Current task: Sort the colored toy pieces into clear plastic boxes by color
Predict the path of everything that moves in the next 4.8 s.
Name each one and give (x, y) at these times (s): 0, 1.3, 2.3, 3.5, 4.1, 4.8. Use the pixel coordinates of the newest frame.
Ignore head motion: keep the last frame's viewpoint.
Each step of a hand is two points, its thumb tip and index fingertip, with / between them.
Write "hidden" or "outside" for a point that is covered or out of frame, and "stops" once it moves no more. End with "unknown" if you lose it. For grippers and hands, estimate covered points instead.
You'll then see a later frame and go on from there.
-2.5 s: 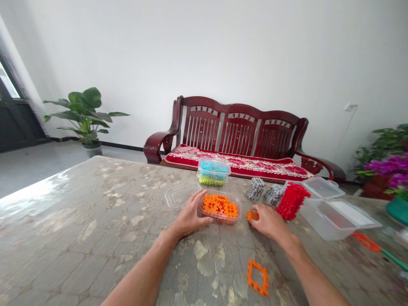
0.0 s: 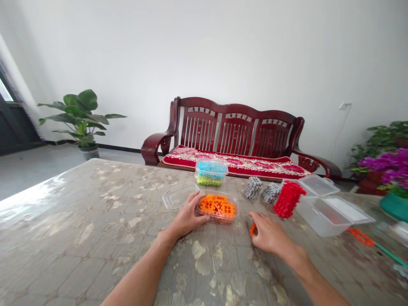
orange square frame piece: (253, 229) (215, 204) hidden hidden hidden hidden
clear plastic lid: (178, 199) (178, 199) (180, 198) (222, 201) (220, 202) (215, 201)
left hand: (207, 217)/(206, 196) (208, 218)/(209, 201) (184, 206)/(183, 199) (215, 212)/(212, 214) (213, 205)/(213, 207) (211, 198)/(212, 187)
right hand: (255, 234)/(248, 218) (224, 206)/(216, 204) (243, 201)/(237, 199) (250, 198)/(242, 193) (228, 199)/(226, 188) (221, 200)/(222, 190)

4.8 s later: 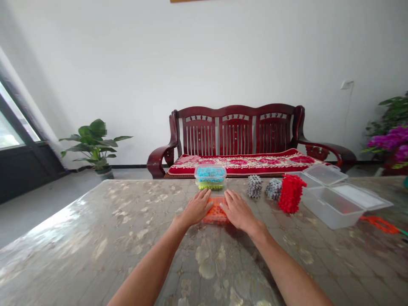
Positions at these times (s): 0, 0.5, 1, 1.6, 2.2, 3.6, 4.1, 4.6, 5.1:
clear box of orange pieces: (215, 212) (216, 212) (216, 212) (217, 210) (220, 211) (176, 193) (177, 185) stops
clear plastic lid: (215, 205) (215, 205) (215, 204) (217, 204) (220, 206) (175, 188) (176, 180) stops
left hand: (212, 202)/(213, 192) (210, 200)/(212, 191) (211, 202)/(213, 193) (210, 206)/(206, 191) (212, 230)/(215, 199) (174, 199)/(182, 187) (178, 188)/(185, 182) (180, 189)/(186, 183) (202, 213)/(206, 208)
right hand: (221, 203)/(222, 193) (219, 204)/(221, 194) (220, 204)/(222, 195) (229, 203)/(230, 192) (236, 199)/(232, 194) (231, 208)/(228, 205) (231, 209)/(227, 206) (231, 209)/(227, 207) (237, 209)/(230, 205)

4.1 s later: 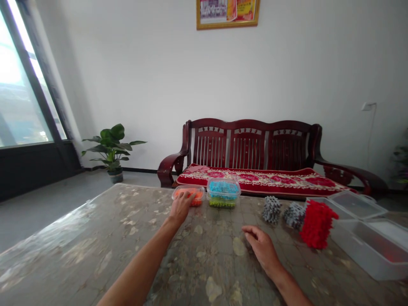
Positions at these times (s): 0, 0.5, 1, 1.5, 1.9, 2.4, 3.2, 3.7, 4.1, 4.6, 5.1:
clear box with hinged lid: (373, 252) (373, 252) (373, 252) (386, 251) (393, 255) (327, 252) (244, 247) (234, 241) (234, 244) (233, 249) (233, 250)
left hand: (189, 201)/(196, 194) (191, 202)/(197, 196) (214, 233)/(218, 227) (217, 236)/(221, 230) (216, 236)/(221, 230) (222, 237)/(226, 237) (232, 232)/(233, 221) (220, 225)/(211, 208) (226, 237)/(222, 217) (222, 242)/(223, 222) (222, 240)/(224, 224)
right hand: (246, 233)/(241, 229) (247, 233)/(242, 229) (253, 235)/(245, 228) (352, 241)/(342, 224) (390, 260)/(381, 262) unknown

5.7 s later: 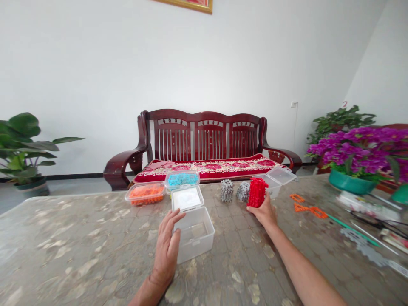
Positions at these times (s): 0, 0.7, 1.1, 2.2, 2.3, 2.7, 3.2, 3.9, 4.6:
stack of red toy pieces: (257, 194) (257, 195) (252, 200) (222, 214) (222, 214) (220, 215) stops
flat red toy piece: hidden hidden hidden hidden hidden hidden (222, 199) (221, 199) (236, 209)
left hand: (178, 229)/(183, 216) (177, 228)/(183, 216) (178, 229)/(184, 217) (169, 233)/(177, 215) (169, 235)/(177, 216) (171, 230)/(176, 214) (173, 233)/(176, 212) stops
right hand: (249, 206)/(267, 192) (251, 208)/(260, 197) (247, 215)/(252, 201) (223, 230)/(222, 211) unknown

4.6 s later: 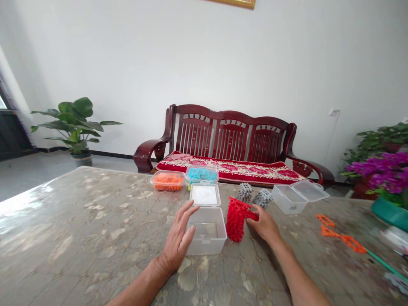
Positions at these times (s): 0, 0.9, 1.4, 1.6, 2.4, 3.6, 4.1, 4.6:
red frame toy piece: hidden (241, 202) (252, 198) (254, 212) hidden hidden hidden hidden
red gear ring piece: hidden hidden hidden hidden (238, 203) (198, 231) stops
red square toy piece: hidden hidden hidden hidden hidden hidden (235, 202) (211, 229)
right hand: (249, 218)/(251, 204) (240, 208)/(240, 192) (249, 201)/(252, 186) (253, 212)/(253, 200) (241, 212)/(241, 194) (223, 212)/(222, 197) (234, 210)/(232, 193) (224, 222)/(212, 205)

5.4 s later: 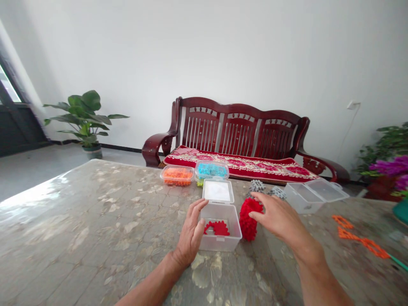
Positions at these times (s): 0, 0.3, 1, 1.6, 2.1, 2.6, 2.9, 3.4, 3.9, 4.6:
red toothed frame piece: (254, 204) (237, 208) (211, 225) (211, 226) (211, 226) (211, 226) (211, 226) hidden hidden hidden
red square frame piece: hidden hidden hidden (252, 206) (226, 212) (222, 228) (222, 228) hidden hidden hidden
solid red toothed piece: hidden hidden hidden hidden hidden (251, 207) (251, 207) (218, 217) (216, 227) (216, 227)
right hand: (254, 211)/(252, 194) (241, 215)/(233, 197) (215, 224)/(206, 210) (254, 215)/(248, 196) (233, 223)/(220, 201) (252, 216)/(247, 197) (257, 215)/(251, 195) (224, 224)/(214, 206) (250, 209)/(246, 194) (250, 211)/(245, 196)

